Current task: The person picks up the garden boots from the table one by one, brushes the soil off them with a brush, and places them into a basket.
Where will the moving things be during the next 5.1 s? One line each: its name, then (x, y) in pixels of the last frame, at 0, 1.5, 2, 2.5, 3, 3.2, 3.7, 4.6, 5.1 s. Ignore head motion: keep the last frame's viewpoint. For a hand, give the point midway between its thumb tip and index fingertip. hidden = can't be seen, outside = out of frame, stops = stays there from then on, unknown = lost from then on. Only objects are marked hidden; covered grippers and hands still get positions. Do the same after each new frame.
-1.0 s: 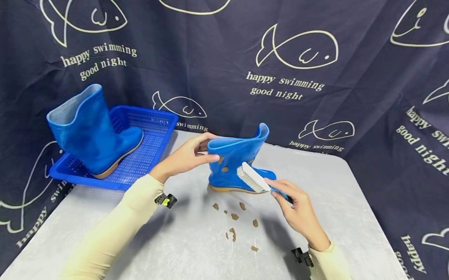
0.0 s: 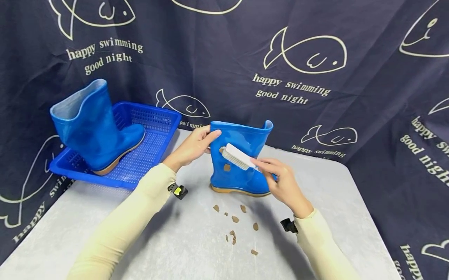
white scrub brush with blue handle: (249, 162) (247, 164) (251, 172) (248, 171) (257, 175) (254, 171) (258, 181) (272, 163) (277, 161)
left hand: (226, 132) (226, 130) (224, 127) (225, 127) (224, 127) (225, 128) (225, 127) (223, 122) (225, 123)
right hand: (261, 165) (260, 166) (263, 174) (260, 173) (269, 178) (267, 176) (270, 183) (285, 168) (288, 168)

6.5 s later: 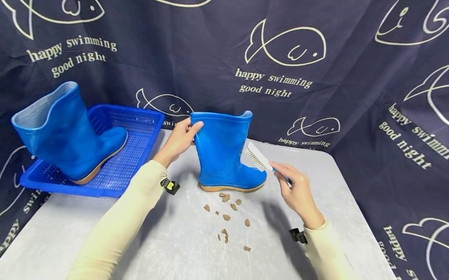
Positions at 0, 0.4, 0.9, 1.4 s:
blue rubber garden boot: (222, 154) (222, 151) (215, 133) (159, 93)
white scrub brush with blue handle: (267, 163) (271, 170) (275, 177) (272, 183)
left hand: (207, 122) (209, 121) (204, 100) (129, 43)
right hand: (278, 169) (282, 175) (285, 182) (282, 187)

